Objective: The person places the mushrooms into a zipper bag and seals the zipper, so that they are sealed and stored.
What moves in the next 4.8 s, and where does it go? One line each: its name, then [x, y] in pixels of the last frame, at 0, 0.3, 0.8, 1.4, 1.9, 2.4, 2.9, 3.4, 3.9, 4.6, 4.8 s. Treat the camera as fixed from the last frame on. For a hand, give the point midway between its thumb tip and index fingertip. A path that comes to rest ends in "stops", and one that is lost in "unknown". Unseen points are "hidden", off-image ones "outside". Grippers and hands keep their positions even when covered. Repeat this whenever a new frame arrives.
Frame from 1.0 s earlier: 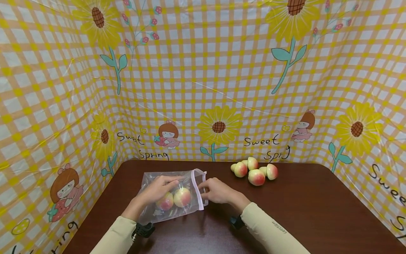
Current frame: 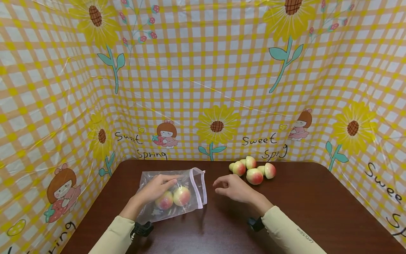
right hand: [225, 188] [232, 185] [242, 181] [252, 175] [257, 171] [261, 170] [264, 171] stops

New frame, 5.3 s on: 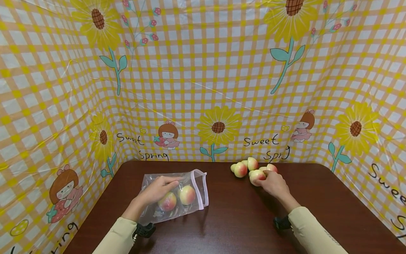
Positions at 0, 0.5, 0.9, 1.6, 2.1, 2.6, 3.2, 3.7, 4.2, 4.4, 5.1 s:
yellow and red mushroom: [257, 178] [257, 178] [257, 178] [255, 176] [253, 176] [247, 175] [242, 176] [236, 178] [230, 180] [228, 180] [219, 182]
right hand: [268, 177] [268, 179] [268, 180] [265, 174] [262, 175] [258, 176] [256, 179] [247, 178] [240, 181] [241, 183] [232, 185]

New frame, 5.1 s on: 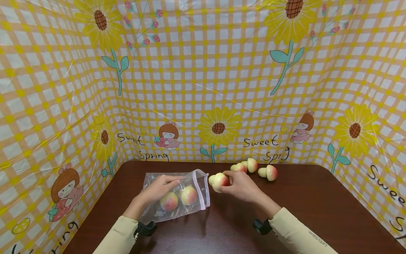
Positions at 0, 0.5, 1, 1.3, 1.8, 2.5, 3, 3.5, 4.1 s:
yellow and red mushroom: [169, 202] [169, 202] [169, 202] [169, 202] [167, 202] [162, 203] [159, 203] stops
yellow and red mushroom: [189, 195] [189, 195] [189, 195] [189, 197] [184, 200] [179, 202] [175, 203] stops
yellow and red mushroom: [219, 182] [213, 184] [207, 186] [205, 187] [199, 190] [194, 192] [190, 195] stops
right hand: [231, 185] [225, 187] [218, 189] [215, 189] [212, 189] [209, 194] [205, 197] [206, 197] [209, 194]

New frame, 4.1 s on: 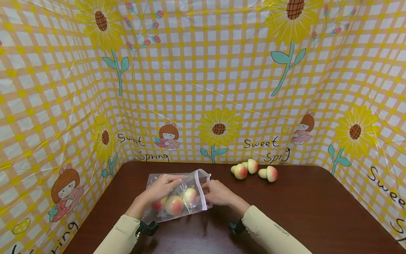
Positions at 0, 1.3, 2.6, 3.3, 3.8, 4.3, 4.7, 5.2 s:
right hand: [209, 195] [231, 182] [255, 168] [264, 165] [272, 165] [277, 166] [279, 169] [279, 174]

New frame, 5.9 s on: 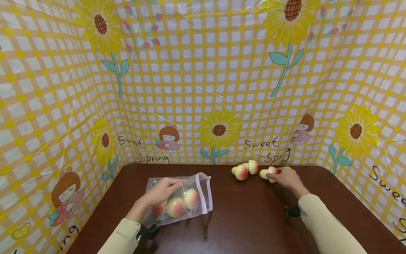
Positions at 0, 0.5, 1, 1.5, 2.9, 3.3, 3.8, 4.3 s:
yellow and red mushroom: [270, 174] [268, 173] [268, 172] [264, 172] [239, 175] [233, 178] [226, 181] [219, 184]
right hand: [280, 175] [279, 174] [280, 173] [275, 173] [248, 173] [244, 178] [238, 181] [232, 184]

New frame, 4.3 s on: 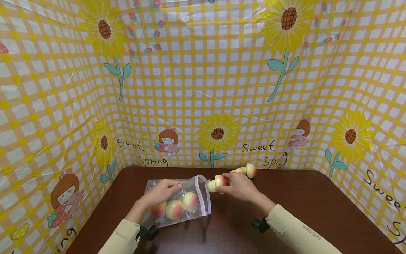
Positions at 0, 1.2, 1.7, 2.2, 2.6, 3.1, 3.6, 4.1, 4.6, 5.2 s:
yellow and red mushroom: [158, 210] [158, 210] [155, 211] [152, 214] stops
yellow and red mushroom: [174, 210] [174, 210] [170, 211] [166, 213] stops
yellow and red mushroom: [190, 201] [190, 201] [186, 204] [182, 204] [178, 203] [177, 200] stops
yellow and red mushroom: [219, 184] [207, 191] [203, 192] [199, 194] [195, 196] [193, 200] [191, 202] stops
right hand: [231, 187] [218, 193] [214, 193] [212, 196] [209, 194] [208, 198] [206, 196] [217, 188] [231, 182] [242, 173]

